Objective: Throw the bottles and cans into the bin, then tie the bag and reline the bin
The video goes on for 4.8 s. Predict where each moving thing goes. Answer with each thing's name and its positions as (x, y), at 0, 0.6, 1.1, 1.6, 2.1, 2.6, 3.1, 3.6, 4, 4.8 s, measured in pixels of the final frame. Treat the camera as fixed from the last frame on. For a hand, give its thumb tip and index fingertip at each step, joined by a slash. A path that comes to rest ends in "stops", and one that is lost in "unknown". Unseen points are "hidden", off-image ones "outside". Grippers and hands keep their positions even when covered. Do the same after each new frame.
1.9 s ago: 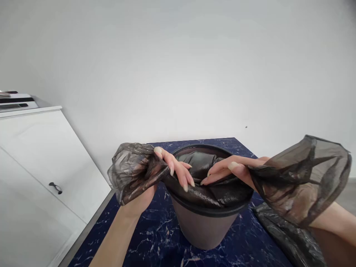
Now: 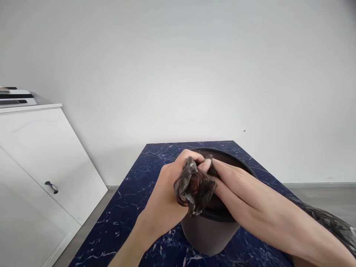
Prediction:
filled black trash bag: (203, 189) (203, 186) (204, 205) (225, 219) (213, 186) (222, 191) (219, 192) (215, 190) (211, 193) (203, 184)
left hand: (210, 170)/(202, 173) (187, 154)/(198, 149) unknown
right hand: (204, 173)/(200, 187) (209, 156)/(210, 178) (210, 211)/(196, 205) (191, 177)/(179, 189) (209, 159)/(204, 165) (219, 160)/(219, 194) (222, 179)/(211, 172) (222, 163)/(217, 165) (217, 174)/(213, 167) (221, 174)/(224, 165)

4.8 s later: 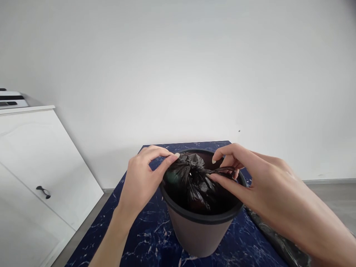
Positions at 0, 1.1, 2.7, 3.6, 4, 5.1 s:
mauve bin with dark rim: (202, 219) (202, 219) (212, 202) (193, 184) (195, 185) (189, 184)
filled black trash bag: (196, 184) (197, 189) (305, 139) (261, 165) (249, 172) (252, 171)
left hand: (179, 153)/(176, 159) (187, 155)/(187, 165) (235, 222)/(226, 175) (202, 172)/(194, 180) (203, 172)/(195, 180) (212, 188)/(217, 179)
right hand: (212, 174)/(215, 165) (198, 179)/(196, 168) (354, 127)/(351, 125) unknown

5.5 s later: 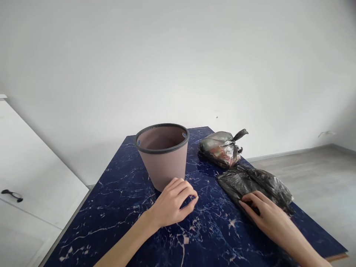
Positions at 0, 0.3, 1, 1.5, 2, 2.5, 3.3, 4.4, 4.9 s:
empty black bin liner: (256, 187) (242, 204) (235, 209) (233, 208) (233, 208) (233, 208) (233, 208) (233, 208) (236, 205)
left hand: (195, 197)/(196, 200) (192, 206)/(190, 209) (196, 215)/(194, 219) (196, 216)/(194, 221) (195, 215)/(194, 220) (196, 214)/(194, 220) (195, 215)/(194, 220) (196, 215)/(194, 221) (196, 205)/(193, 214)
right hand: (239, 202)/(241, 205) (215, 222)/(212, 220) (257, 214)/(261, 211) (252, 213)/(258, 211) (251, 213)/(256, 211) (252, 214)/(257, 211) (251, 214)/(257, 211) (254, 216)/(258, 216) (226, 227)/(226, 225)

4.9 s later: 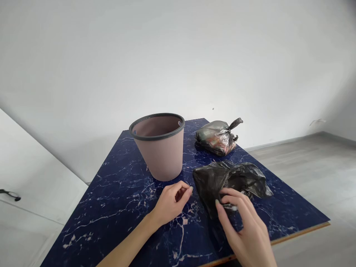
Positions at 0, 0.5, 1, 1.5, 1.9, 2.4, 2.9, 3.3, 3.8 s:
empty black bin liner: (229, 185) (225, 189) (223, 191) (218, 191) (213, 190) (212, 188) (213, 186) (214, 184) (204, 177)
left hand: (191, 189)/(190, 197) (193, 200)/(186, 190) (198, 207)/(196, 197) (188, 185)/(185, 192) (179, 176)/(179, 182) (175, 174)/(176, 180) (182, 183)/(175, 174) (187, 155)/(187, 162) (178, 138)/(177, 139)
right hand: (220, 205)/(220, 204) (196, 226)/(193, 229) (197, 229)/(192, 233) (196, 227)/(190, 226) (198, 227)/(190, 213) (197, 231)/(188, 214) (208, 232)/(200, 215) (212, 235)/(206, 219) (222, 233)/(214, 214)

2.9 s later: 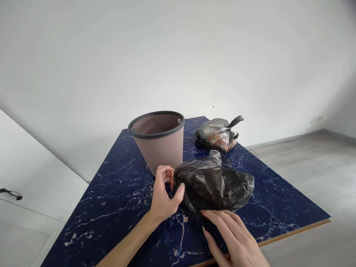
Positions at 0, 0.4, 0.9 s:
empty black bin liner: (213, 184) (214, 182) (204, 175)
left hand: (182, 182)/(175, 172) (186, 153)/(187, 161) (177, 136)/(176, 137)
right hand: (208, 230)/(200, 213) (212, 233)/(206, 217) (222, 231)/(214, 212)

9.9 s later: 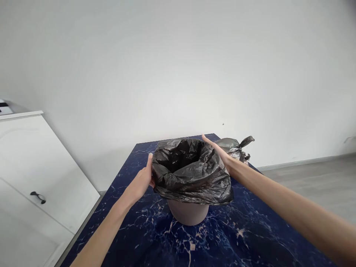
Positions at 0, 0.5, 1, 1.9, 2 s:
mauve bin with dark rim: (188, 199) (188, 199) (189, 197) (261, 190) (270, 189)
empty black bin liner: (191, 171) (192, 173) (191, 176) (267, 170) (277, 169)
right hand: (204, 131)/(188, 146) (209, 151)/(198, 140) (199, 191)/(204, 179) unknown

